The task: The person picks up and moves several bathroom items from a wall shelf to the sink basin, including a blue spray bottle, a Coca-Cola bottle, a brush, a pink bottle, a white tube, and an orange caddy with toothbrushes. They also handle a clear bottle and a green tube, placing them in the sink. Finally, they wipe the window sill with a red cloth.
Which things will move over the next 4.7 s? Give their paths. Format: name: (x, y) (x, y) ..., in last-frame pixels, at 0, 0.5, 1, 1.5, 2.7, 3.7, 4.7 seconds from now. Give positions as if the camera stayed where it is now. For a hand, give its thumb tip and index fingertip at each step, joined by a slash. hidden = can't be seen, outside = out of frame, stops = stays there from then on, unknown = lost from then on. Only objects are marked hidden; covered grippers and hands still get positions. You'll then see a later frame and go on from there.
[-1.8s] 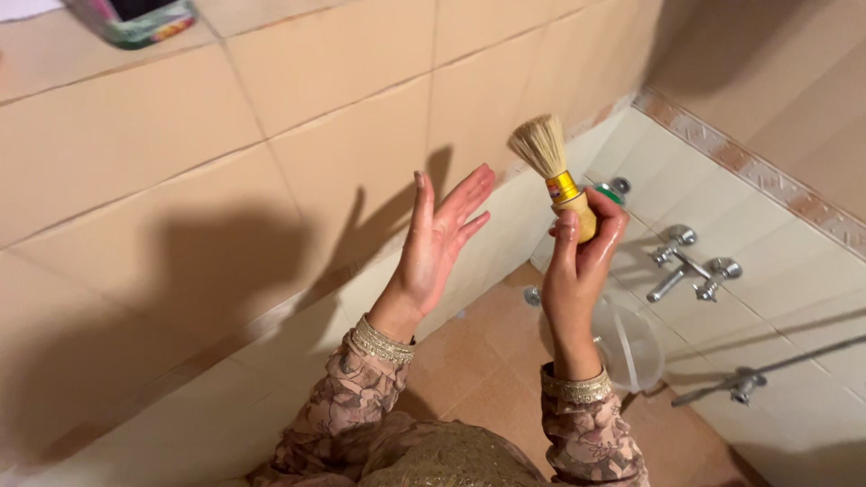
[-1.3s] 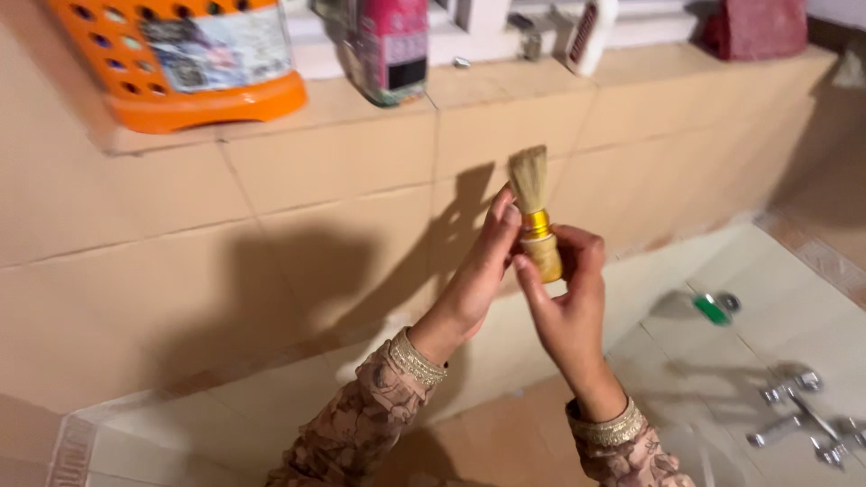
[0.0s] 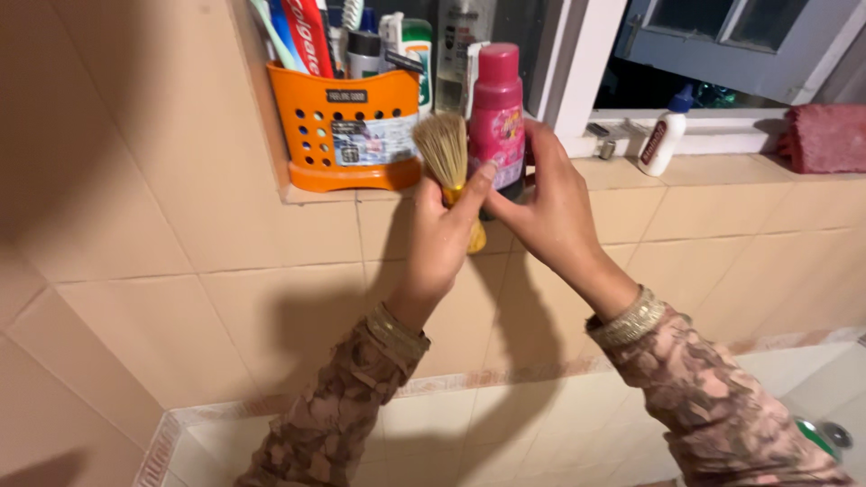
shaving brush with yellow handle: (453, 185) (428, 199) (417, 217) (443, 218) (553, 257) (604, 385) (601, 437)
pink bottle: (498, 122) (450, 157) (453, 184) (484, 185) (597, 239) (646, 371) (642, 415)
white tube: (474, 74) (474, 74) (475, 96) (494, 126) (557, 185) (683, 360) (626, 363)
small white bottle with blue cap: (666, 135) (666, 135) (666, 135) (666, 135) (682, 180) (732, 395) (666, 455)
left hand: (487, 167)/(482, 148) (465, 185)/(464, 163) (444, 195)/(450, 180) (473, 193)/(478, 175) (586, 247)/(592, 229) (634, 380)/(636, 359) (633, 432)/(647, 430)
right hand: (480, 182)/(515, 120) (480, 219)/(480, 136) (469, 144)/(489, 124) (518, 153)/(514, 169) (675, 207)/(675, 203) (727, 415)/(713, 395) (669, 476)/(673, 460)

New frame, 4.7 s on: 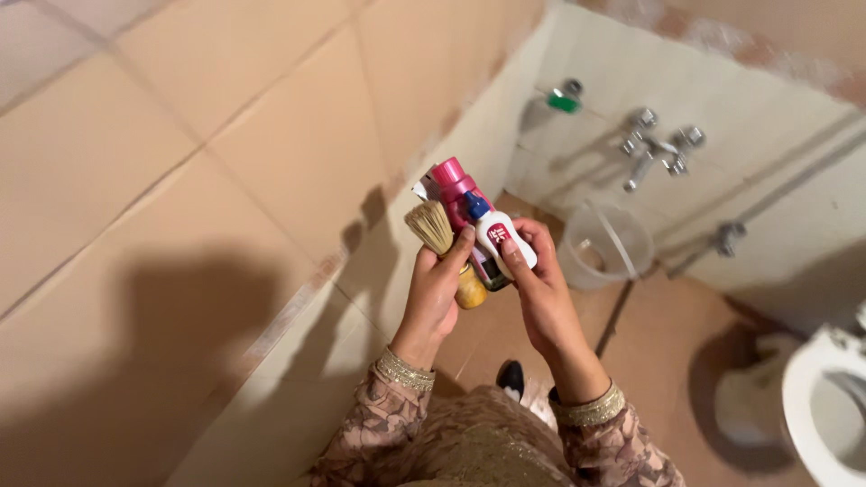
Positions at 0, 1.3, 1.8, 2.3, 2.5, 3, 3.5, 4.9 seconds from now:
shaving brush with yellow handle: (448, 254) outside outside outside outside outside outside outside
pink bottle: (465, 210) outside outside outside outside outside outside outside
white tube: (425, 187) outside outside outside outside outside outside outside
small white bottle with blue cap: (501, 237) outside outside outside outside outside outside hidden
left hand: (467, 231)/(476, 217) outside outside outside outside outside outside outside
right hand: (510, 244)/(505, 226) outside outside outside outside outside outside outside

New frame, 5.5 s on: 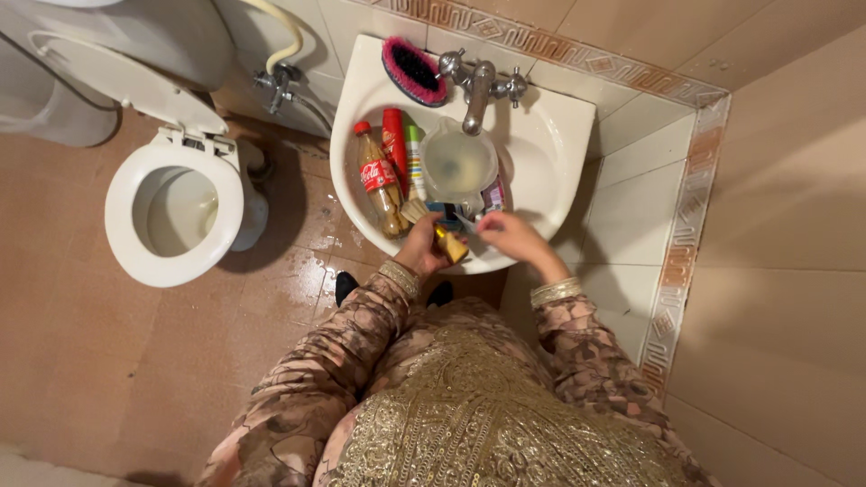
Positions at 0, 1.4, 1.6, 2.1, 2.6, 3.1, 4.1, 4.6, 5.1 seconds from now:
left hand: (441, 212)/(453, 224) (150, 314)/(164, 292) outside/(6, 355) outside outside outside unknown
right hand: (484, 235)/(480, 233) (274, 272)/(267, 265) (168, 323)/(165, 321) outside outside outside unknown

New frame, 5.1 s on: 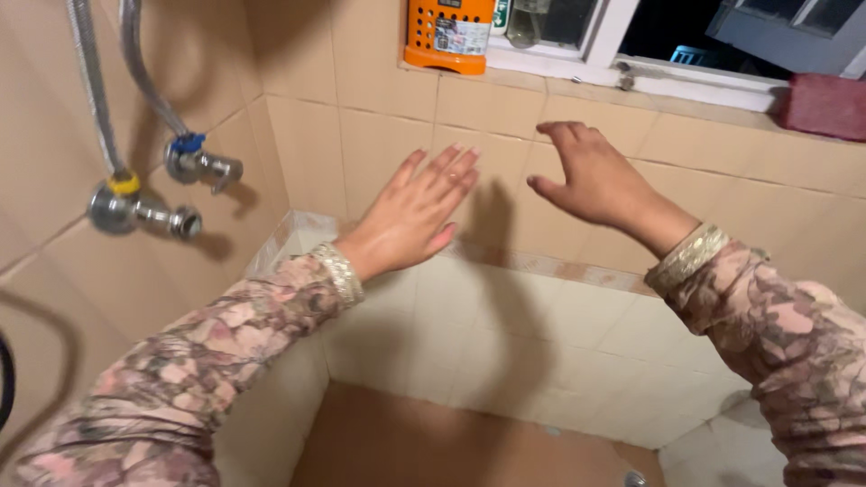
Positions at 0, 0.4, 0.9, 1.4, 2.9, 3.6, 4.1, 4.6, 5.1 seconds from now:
orange caddy with toothbrushes: (449, 32) (449, 32) (440, 26) (493, 49) (584, 328) outside hidden hidden hidden
left hand: (452, 230)/(472, 170) (430, 130)/(426, 73) (450, 76)/(434, 37) (486, 59)/(451, 16) (567, 341)/(592, 304) outside unknown
right hand: (535, 182)/(545, 126) (477, 59)/(490, 26) (465, 16)/outside (520, 32)/(533, 18) (627, 360)/(637, 351) outside unknown

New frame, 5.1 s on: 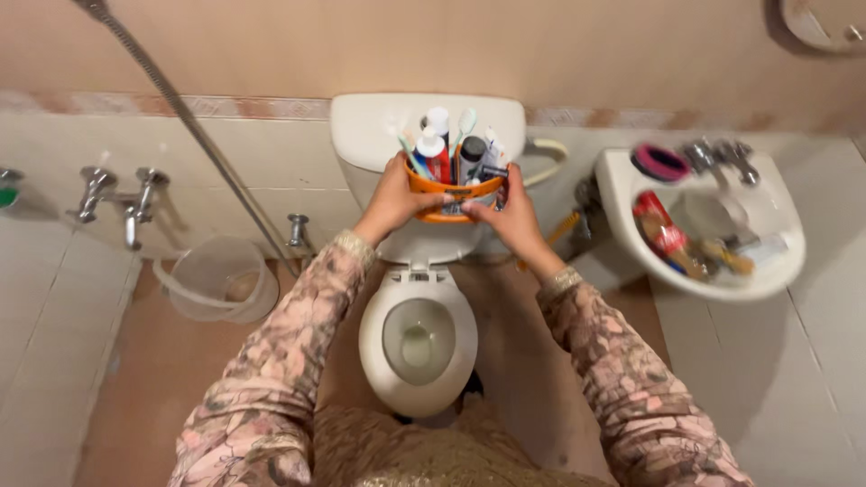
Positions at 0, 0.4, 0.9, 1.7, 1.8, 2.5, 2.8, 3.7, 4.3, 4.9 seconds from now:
orange caddy with toothbrushes: (455, 187) (440, 103) (440, 93) (440, 87) (441, 87) (441, 95) stops
white toilet lid: (426, 243) (426, 243) (426, 243) (426, 243) (426, 243) (426, 243) (411, 236) (422, 317) (423, 333) (423, 333)
left hand: (447, 198)/(430, 161) (437, 107)/(411, 72) (438, 96)/(412, 69) (417, 89)/(416, 89) (411, 90)/(417, 91) (377, 214)/(398, 211) (373, 287)/(393, 281) (392, 385)/(406, 388) (386, 388)/(403, 386) (413, 459)/(435, 424)
right hand: (468, 209)/(493, 167) (457, 114)/(478, 75) (451, 100)/(470, 67) (448, 95)/(466, 67) (448, 96)/(466, 70) (454, 204)/(449, 195) (453, 229)/(451, 200) (447, 363)/(422, 344) (459, 355)/(454, 347) (529, 372)/(521, 366)

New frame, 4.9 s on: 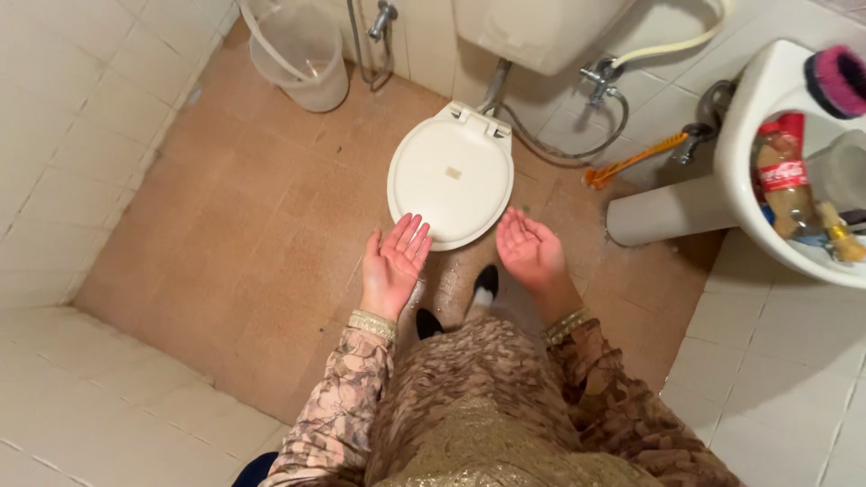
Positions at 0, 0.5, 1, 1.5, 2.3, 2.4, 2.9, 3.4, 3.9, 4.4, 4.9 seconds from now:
left hand: (377, 229)/(412, 214) (468, 190)/(505, 170) (695, 160)/(730, 149) (704, 156)/(740, 133) (553, 207)/(611, 126) (495, 247)/(535, 157) (185, 446)/(192, 358) outside unknown
right hand: (527, 221)/(522, 212) (586, 180)/(579, 172) (852, 175)/(849, 166) (826, 144)/(823, 137) (788, 102)/(711, 96) (699, 120)/(625, 127) (347, 185)/(275, 215) (67, 154)/(26, 190) unknown

